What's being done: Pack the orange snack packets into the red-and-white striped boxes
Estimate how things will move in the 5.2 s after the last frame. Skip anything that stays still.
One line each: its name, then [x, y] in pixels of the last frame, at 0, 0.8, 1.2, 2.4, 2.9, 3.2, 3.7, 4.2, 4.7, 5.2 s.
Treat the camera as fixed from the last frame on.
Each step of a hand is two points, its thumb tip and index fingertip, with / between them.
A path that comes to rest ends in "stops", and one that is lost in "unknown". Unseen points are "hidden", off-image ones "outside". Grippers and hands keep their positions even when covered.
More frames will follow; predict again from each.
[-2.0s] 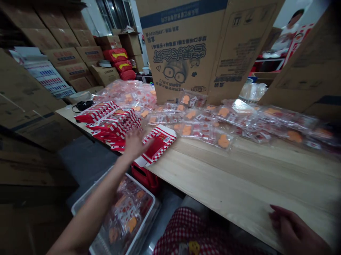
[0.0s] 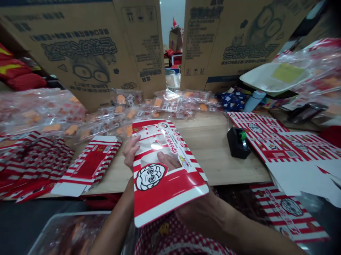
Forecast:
red-and-white striped box: [166, 169] [179, 161] [185, 164] [182, 203] [184, 203] [184, 205] [186, 205] [185, 208] [186, 186] [199, 146]
left hand: [155, 156]/[145, 142] [173, 159]/[174, 160] [184, 163]/[181, 158] [169, 167]/[169, 163] [170, 164]/[170, 156] [168, 170]/[171, 164] [176, 174]/[175, 165] [169, 175]/[174, 173] [180, 166]/[182, 161] [190, 146]/[194, 144]
right hand: [172, 195]/[151, 183] [197, 134]/[184, 142] [197, 131]/[192, 145] [190, 167]/[187, 165] [191, 160]/[183, 157] [194, 173]/[182, 165] [194, 173]/[187, 174] [196, 175]/[192, 180] [209, 163]/[200, 156] [243, 144]/[245, 145]

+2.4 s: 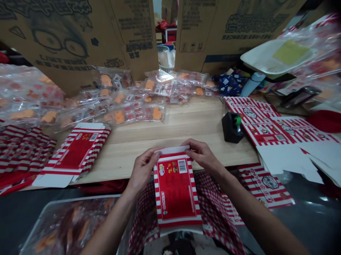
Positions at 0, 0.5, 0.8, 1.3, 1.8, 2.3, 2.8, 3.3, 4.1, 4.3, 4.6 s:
red-and-white striped box: [176, 188] [178, 188] [178, 191] [180, 191] [179, 193] [179, 174] [193, 131] [189, 130] [187, 134] [191, 133] [185, 136]
left hand: [162, 154]/[162, 150] [163, 151]/[164, 142] [161, 157]/[164, 151] [170, 161]/[168, 152] [162, 162]/[168, 159] [173, 153]/[176, 148] [185, 131]/[189, 128] [181, 128]/[184, 125] [185, 139]/[185, 130] [185, 139]/[195, 132] [183, 135]/[191, 128]
right hand: [185, 152]/[182, 151] [185, 146]/[177, 143] [189, 158]/[176, 151] [188, 159]/[181, 160] [190, 161]/[186, 166] [204, 149]/[195, 141] [237, 128]/[239, 130] [233, 137]/[234, 140] [193, 133]/[191, 117] [193, 134]/[192, 116] [189, 137]/[199, 110]

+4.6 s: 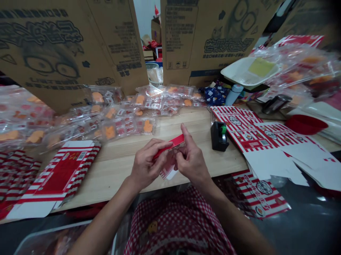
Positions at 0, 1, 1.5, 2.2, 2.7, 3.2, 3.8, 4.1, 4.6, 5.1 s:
red-and-white striped box: [170, 152] [144, 180] [101, 152] [164, 183] [168, 190] [177, 210] [176, 213] [176, 216] [176, 212] [178, 214]
clear orange snack packet: [140, 127] [157, 134] [168, 130] [189, 120] [178, 133] [176, 140] [174, 150] [170, 156] [170, 151] [175, 150]
left hand: [166, 153]/[174, 145] [136, 203]/[138, 182] [84, 157]/[108, 148] [168, 177]/[154, 156] [171, 183]/[163, 162] [166, 175]/[161, 174] [163, 176]/[158, 179] [162, 174]/[156, 171] [159, 173]/[154, 177] [161, 170]/[156, 176]
right hand: [174, 153]/[183, 125] [159, 139]/[162, 130] unknown

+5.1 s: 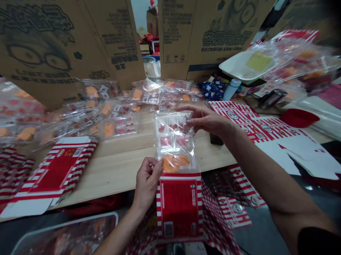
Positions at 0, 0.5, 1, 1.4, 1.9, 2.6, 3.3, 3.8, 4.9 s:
red-and-white striped box: [180, 205] [176, 205] [174, 204] [178, 206] [153, 142] [160, 142] [160, 137] [156, 139] [157, 148]
clear orange snack packet: [175, 144] [173, 158] [168, 164] [162, 151] [153, 132] [160, 142] [159, 132] [155, 133] hidden
left hand: [161, 164]/[156, 170] [164, 172]/[155, 158] [164, 176]/[155, 154] [168, 183]/[163, 173] [142, 144]/[122, 128] [145, 143]/[148, 143] [147, 136]/[135, 132] [141, 139]/[142, 139] [153, 150]/[155, 138]
right hand: [189, 125]/[179, 109] [186, 152]/[176, 146] [177, 168]/[167, 164] [174, 174]/[174, 179] [176, 142]/[172, 122] [179, 149]/[172, 143] [180, 135]/[176, 122] [175, 131]/[169, 132] [172, 147]/[162, 140]

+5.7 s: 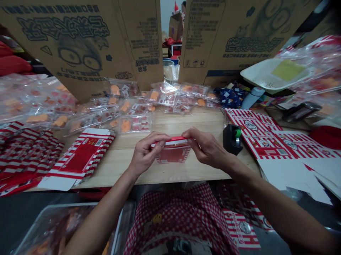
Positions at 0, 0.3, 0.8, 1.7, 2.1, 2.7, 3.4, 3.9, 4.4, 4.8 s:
red-and-white striped box: [173, 149] [172, 152] [179, 150] [200, 145] [197, 145] [192, 145] [197, 141] outside outside outside
red-and-white striped box: [79, 157] [79, 157] [79, 157] [79, 157] [79, 157] [79, 157] [79, 157] [79, 157] [79, 157] [31, 170]
left hand: [164, 143]/[169, 139] [161, 148]/[169, 143] [177, 144]/[187, 139] [199, 142]/[202, 141] [190, 142]/[198, 140] [191, 146]/[190, 134] [192, 141]/[193, 138] outside [73, 161]/[66, 153] [96, 169]/[96, 169]
right hand: [189, 141]/[185, 141] [191, 152]/[182, 147] [207, 142]/[201, 135] [244, 148]/[246, 151] [242, 157]/[242, 162] [197, 141]/[197, 125] [200, 153]/[215, 134] unknown

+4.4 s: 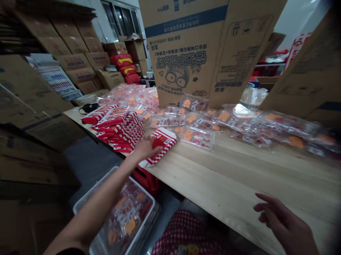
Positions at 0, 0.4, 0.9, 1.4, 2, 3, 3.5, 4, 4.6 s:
red-and-white striped box: [159, 145] [156, 146] [217, 140] [264, 202] [248, 198] [267, 195] [257, 190] [244, 230] [243, 239]
left hand: [154, 145]/[151, 138] [163, 159]/[162, 158] [198, 138]/[198, 131] [259, 192]/[248, 164] [242, 180]/[247, 173] [257, 184]/[255, 182] [238, 185]/[235, 189] [234, 180]/[229, 184] [232, 191]/[229, 184]

